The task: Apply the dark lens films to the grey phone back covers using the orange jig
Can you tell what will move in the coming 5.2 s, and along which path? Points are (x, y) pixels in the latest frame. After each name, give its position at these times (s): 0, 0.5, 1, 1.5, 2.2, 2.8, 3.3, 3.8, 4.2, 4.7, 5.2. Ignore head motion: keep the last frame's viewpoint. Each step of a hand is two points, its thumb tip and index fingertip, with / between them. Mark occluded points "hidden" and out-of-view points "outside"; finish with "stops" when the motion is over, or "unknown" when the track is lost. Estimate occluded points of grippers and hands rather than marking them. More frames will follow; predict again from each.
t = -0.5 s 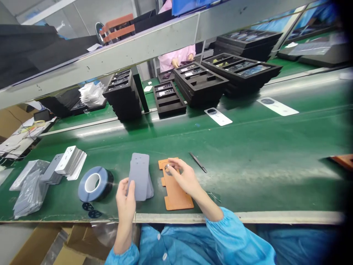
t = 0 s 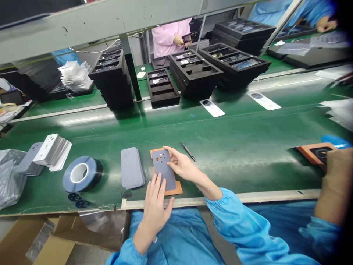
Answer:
dark round lens film: hidden hidden hidden hidden hidden hidden hidden (171, 172) (173, 182) stops
grey phone back cover: (164, 170) (164, 170) (161, 168) (164, 172) (164, 173) (164, 173) (164, 173) (164, 180) (172, 188) stops
left hand: (167, 196)/(166, 179) (160, 198)/(168, 183) (161, 196)/(168, 184) (161, 197)/(168, 185) (161, 197)/(167, 185) (160, 197)/(167, 185) (161, 196)/(167, 185) (159, 174)/(167, 174) (165, 182)/(176, 187) (172, 191)/(175, 185) (164, 181)/(167, 186)
right hand: (170, 162)/(163, 147) (169, 165)/(162, 151) (155, 173)/(154, 158) (164, 158)/(160, 151) (163, 155)/(159, 154) (163, 155)/(157, 154) (163, 154)/(158, 154) (180, 173)/(171, 174) (183, 185)/(173, 188) stops

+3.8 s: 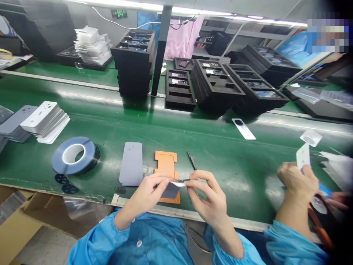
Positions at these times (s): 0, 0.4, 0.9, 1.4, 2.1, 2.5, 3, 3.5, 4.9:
dark round lens film: (181, 181) (185, 195) (185, 195) (188, 195) (173, 174) (171, 168) (169, 162) stops
grey phone back cover: (173, 188) (183, 201) (185, 204) (184, 202) (193, 219) (218, 192) (206, 180) (208, 181) (193, 189)
left hand: (168, 180)/(175, 182) (177, 193)/(187, 201) (185, 205)/(186, 198) (176, 191)/(177, 197) (167, 166)/(166, 173) (166, 161)/(166, 168) (164, 156)/(164, 159) (165, 162)/(169, 161) (168, 167)/(169, 160)
right hand: (193, 185)/(186, 185) (196, 200)/(189, 203) (196, 200)/(188, 205) (197, 201)/(188, 204) (222, 216)/(223, 224) (218, 165)/(220, 167) (205, 158)/(206, 157) (205, 158)/(206, 159) (181, 167)/(170, 164)

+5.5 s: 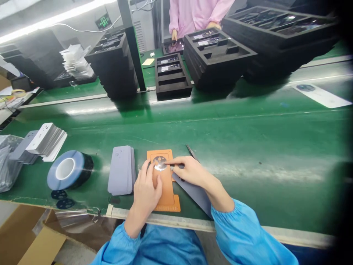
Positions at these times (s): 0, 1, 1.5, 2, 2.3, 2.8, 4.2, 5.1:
grey phone back cover: (195, 193) (195, 191) (190, 186) (187, 187) (184, 189) (187, 191) (197, 192) (242, 222)
black tweezers: (191, 152) (191, 152) (179, 154) (184, 157) (189, 159) stops
left hand: (156, 176)/(155, 162) (156, 175)/(155, 160) (155, 176)/(153, 160) (155, 178)/(156, 165) (155, 178)/(157, 167) (156, 177)/(156, 166) (167, 191)/(166, 171) (165, 194)/(168, 179)
right hand: (178, 169)/(164, 164) (181, 171)/(165, 164) (180, 159)/(178, 158) (175, 157)/(173, 157) (168, 162)/(161, 155) (174, 166)/(163, 162) (179, 170)/(165, 161) (203, 168)/(185, 160)

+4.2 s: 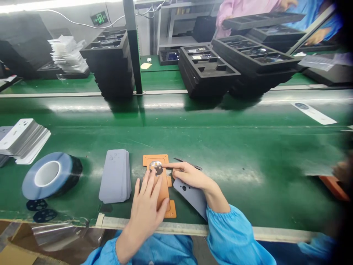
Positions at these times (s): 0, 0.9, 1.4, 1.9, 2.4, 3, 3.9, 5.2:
dark round lens film: (157, 168) (155, 168) (155, 168) (155, 168) (155, 168) hidden hidden (169, 109)
grey phone back cover: (192, 197) (230, 219) (226, 223) (222, 228) (169, 191) (162, 182) (161, 175) (170, 116)
left hand: (163, 196)/(163, 177) (161, 200)/(165, 185) (139, 205)/(146, 200) (125, 194)/(88, 183) (126, 191)/(95, 179) (153, 214)/(156, 201) (150, 214)/(156, 199) (78, 229)/(74, 223)
right hand: (175, 175)/(161, 166) (205, 176)/(185, 166) unknown

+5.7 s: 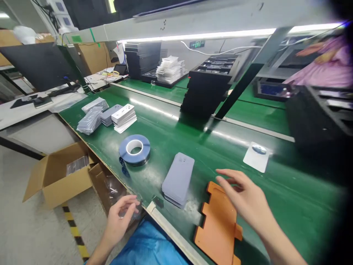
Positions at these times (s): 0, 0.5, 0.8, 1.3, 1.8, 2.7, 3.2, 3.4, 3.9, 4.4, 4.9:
dark round lens film: hidden hidden hidden hidden hidden (168, 197) (236, 205) (235, 209) (236, 204) (238, 205) (236, 207)
blue roll of lens film strip: (135, 149) (139, 156) (136, 159) (150, 131) (152, 130) (152, 130) (149, 130) stops
left hand: (136, 204)/(136, 200) (166, 256)/(167, 213) (133, 173)/(142, 181) (149, 156)/(155, 160) (162, 210)/(160, 203) (153, 200)/(146, 184) (136, 178)/(119, 160) (195, 223)/(208, 220) (224, 233)/(230, 210) (224, 231)/(231, 208) (223, 230)/(228, 209)
right hand: (219, 177)/(217, 174) (161, 207)/(156, 190) (164, 211)/(156, 198) (167, 210)/(159, 195) (157, 223)/(159, 196) (180, 210)/(173, 210) (244, 210)/(237, 210) (241, 210)/(233, 206) (242, 209)/(235, 205) (244, 210)/(238, 206) (242, 212)/(238, 208)

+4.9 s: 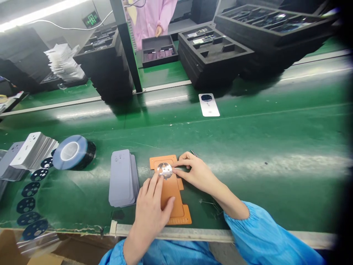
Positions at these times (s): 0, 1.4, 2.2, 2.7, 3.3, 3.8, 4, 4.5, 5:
stack of grey phone back covers: (124, 178) (123, 182) (158, 132) (181, 135) (187, 145) stops
dark round lens film: (165, 171) (156, 177) (156, 177) (156, 177) (156, 177) (156, 177) hidden hidden hidden
grey phone back cover: hidden (124, 178) (159, 128) (182, 131) (191, 142) (166, 183) (168, 190) stops
left hand: (168, 195)/(163, 176) (132, 203)/(109, 181) (162, 152)/(149, 121) (189, 164)/(177, 118) (160, 162)/(156, 146) (159, 187)/(154, 154) (164, 191)/(156, 155) stops
right hand: (173, 169)/(171, 168) (123, 160)/(125, 148) (161, 119)/(164, 118) (182, 122)/(181, 113) (191, 132)/(187, 119) (168, 167)/(168, 155) (171, 174)/(168, 163) (170, 172)/(163, 165) (168, 180)/(161, 168)

